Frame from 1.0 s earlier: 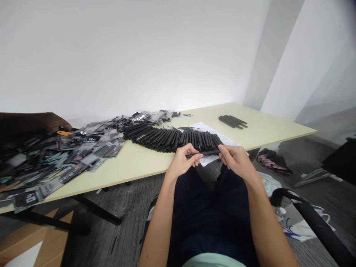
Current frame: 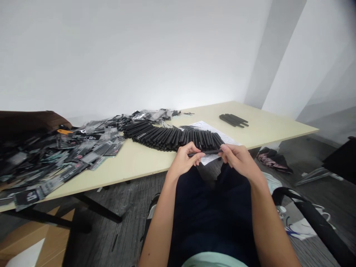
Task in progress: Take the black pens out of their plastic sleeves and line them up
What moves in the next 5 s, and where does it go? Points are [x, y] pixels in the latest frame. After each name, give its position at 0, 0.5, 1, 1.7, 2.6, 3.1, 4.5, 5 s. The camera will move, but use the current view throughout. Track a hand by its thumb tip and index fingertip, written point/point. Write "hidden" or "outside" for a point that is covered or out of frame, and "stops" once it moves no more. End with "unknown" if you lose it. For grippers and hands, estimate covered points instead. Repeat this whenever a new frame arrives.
left hand: [206, 154]/[198, 155] [207, 153]/[199, 155] [206, 151]/[199, 155] [202, 146]/[195, 154] [200, 148]/[196, 154] [202, 148]/[200, 155] [204, 158]/[202, 155] [205, 158]/[202, 154]
right hand: [221, 147]/[223, 160] [219, 146]/[223, 160] [218, 149]/[215, 149] [218, 149]/[216, 153] [215, 145]/[224, 162] [219, 148]/[222, 161] [217, 149]/[231, 161] [219, 151]/[222, 163]

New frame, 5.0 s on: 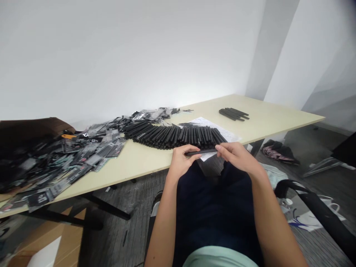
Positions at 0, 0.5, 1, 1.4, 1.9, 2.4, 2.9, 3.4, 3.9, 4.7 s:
black pen: [202, 152] [205, 150] [206, 151] [206, 152] [207, 152] [208, 153] [157, 135] [132, 131] [133, 129] [129, 129]
left hand: [203, 155]/[200, 151] [204, 153]/[204, 151] [201, 154]/[203, 152] [202, 155]/[205, 156] [202, 155]/[205, 153] [202, 156]/[205, 155] [164, 130]/[163, 127] [138, 128]/[138, 129] [140, 128]/[138, 129] [132, 125]/[134, 128]
right hand: [216, 147]/[220, 158] [219, 144]/[216, 145] [220, 146]/[216, 148] [218, 148]/[218, 154] [221, 148]/[219, 153] [218, 145]/[233, 161] [239, 138]/[235, 149] [234, 129]/[236, 136] [234, 115]/[234, 115] [232, 113]/[233, 114]

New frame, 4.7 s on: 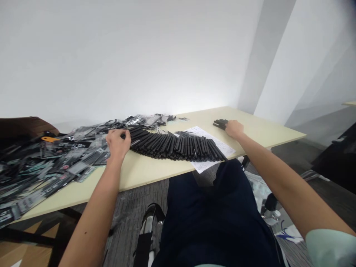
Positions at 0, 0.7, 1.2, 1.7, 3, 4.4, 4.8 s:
black pen: [222, 126] [197, 159] [206, 160] [204, 165] stops
left hand: [127, 131]/[128, 134] [196, 160]/[193, 160] [205, 163]/[203, 164] [203, 168]/[195, 175] [202, 167]/[197, 175] [203, 169]/[200, 172] [203, 170]/[198, 171]
right hand: [227, 125]/[228, 126] [207, 161]/[201, 159] [211, 156]/[212, 161] [207, 163]/[207, 165] [213, 166]/[213, 166] [217, 164]/[215, 162] [218, 161]/[224, 171]

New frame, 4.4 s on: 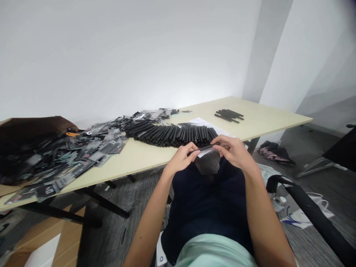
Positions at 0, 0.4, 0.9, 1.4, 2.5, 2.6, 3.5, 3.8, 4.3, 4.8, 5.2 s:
black pen: [202, 148] [203, 149] [203, 150] [202, 150] [202, 148] [203, 148] [203, 148] [202, 148] [203, 147] [204, 147] [191, 153]
black pen barrel: hidden hidden hidden hidden hidden hidden hidden hidden hidden [220, 138] [237, 131]
right hand: [213, 147]/[212, 146] [213, 143]/[219, 153] [214, 151]/[216, 149] [213, 146]/[214, 148] [213, 145]/[214, 145] [213, 146]/[214, 145] [215, 145]/[213, 144] [213, 143]/[216, 148] [216, 143]/[216, 143] [226, 133]/[227, 135] [249, 125]/[247, 127]

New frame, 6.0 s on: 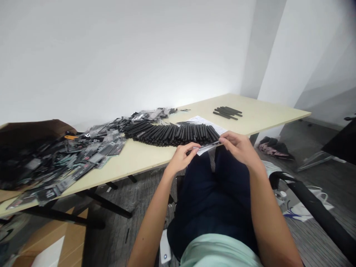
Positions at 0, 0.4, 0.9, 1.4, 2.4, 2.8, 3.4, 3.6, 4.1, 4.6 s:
black pen barrel: [229, 142] [239, 137] [209, 115] [207, 119] [209, 121] [214, 121] [222, 123] [225, 124] hidden hidden
thin pen refill: [209, 145] [223, 128] [195, 118] [190, 122] hidden hidden hidden hidden hidden hidden
thin pen refill: hidden hidden hidden hidden [194, 123] [197, 122] [203, 121] [206, 115] [216, 123] [209, 138]
left hand: [199, 149]/[202, 148] [198, 149]/[200, 152] [197, 149]/[198, 152] [197, 150]/[199, 154] [198, 151]/[200, 154] [198, 151]/[200, 154] [198, 151]/[200, 155] [198, 151]/[200, 155] [199, 152]/[198, 156] [195, 150]/[195, 155]
right hand: [220, 139]/[220, 142] [231, 122]/[233, 129] [199, 111]/[203, 114] [196, 122]/[199, 121] [201, 124]/[201, 123] [206, 124]/[207, 124] [212, 124]/[212, 126] [213, 120]/[213, 121] [218, 129]/[223, 139] [217, 140]/[231, 150]

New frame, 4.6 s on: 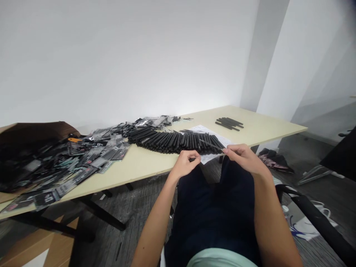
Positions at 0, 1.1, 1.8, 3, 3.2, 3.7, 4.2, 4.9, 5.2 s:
black pen: [193, 159] [197, 161] [197, 160] [197, 161] [198, 162] [198, 161] [197, 161] [203, 160] [202, 159]
black pen barrel: hidden hidden hidden [226, 154] [227, 155] [224, 153] [228, 154] [211, 157] [210, 156]
thin pen refill: [215, 147] [214, 158] [208, 157] [213, 158] [213, 159] [212, 157] [214, 158] hidden hidden
left hand: [201, 158]/[201, 163] [208, 163]/[208, 160] [208, 162]/[209, 160] [208, 163]/[209, 164] [208, 163]/[209, 164] [208, 161]/[208, 163] [208, 162]/[209, 164] [207, 163]/[205, 161] [206, 161]/[203, 162]
right hand: [223, 150]/[237, 159] [223, 158]/[232, 165] [213, 154]/[219, 163] [250, 138]/[236, 145] [251, 138]/[236, 145] [233, 139]/[223, 146] [250, 138]/[236, 145] [218, 143]/[212, 150] [208, 145]/[208, 154]

